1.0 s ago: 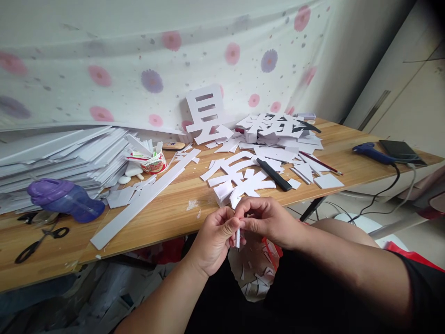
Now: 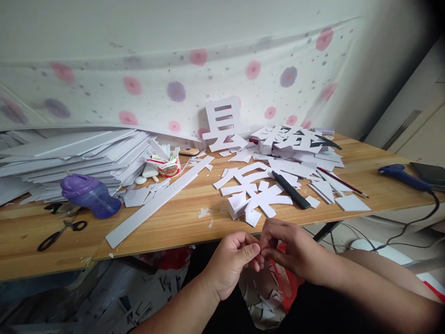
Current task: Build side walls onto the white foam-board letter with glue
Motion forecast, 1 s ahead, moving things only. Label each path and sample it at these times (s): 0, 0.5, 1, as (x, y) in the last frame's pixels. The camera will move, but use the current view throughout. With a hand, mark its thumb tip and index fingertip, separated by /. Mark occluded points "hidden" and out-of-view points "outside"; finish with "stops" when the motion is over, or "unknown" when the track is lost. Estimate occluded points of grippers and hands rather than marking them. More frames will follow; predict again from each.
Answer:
left hand: (263, 244)/(259, 252) (258, 221)/(255, 239) (257, 236)/(263, 235)
right hand: (266, 249)/(267, 253) (275, 229)/(275, 237) (252, 239)/(256, 240)

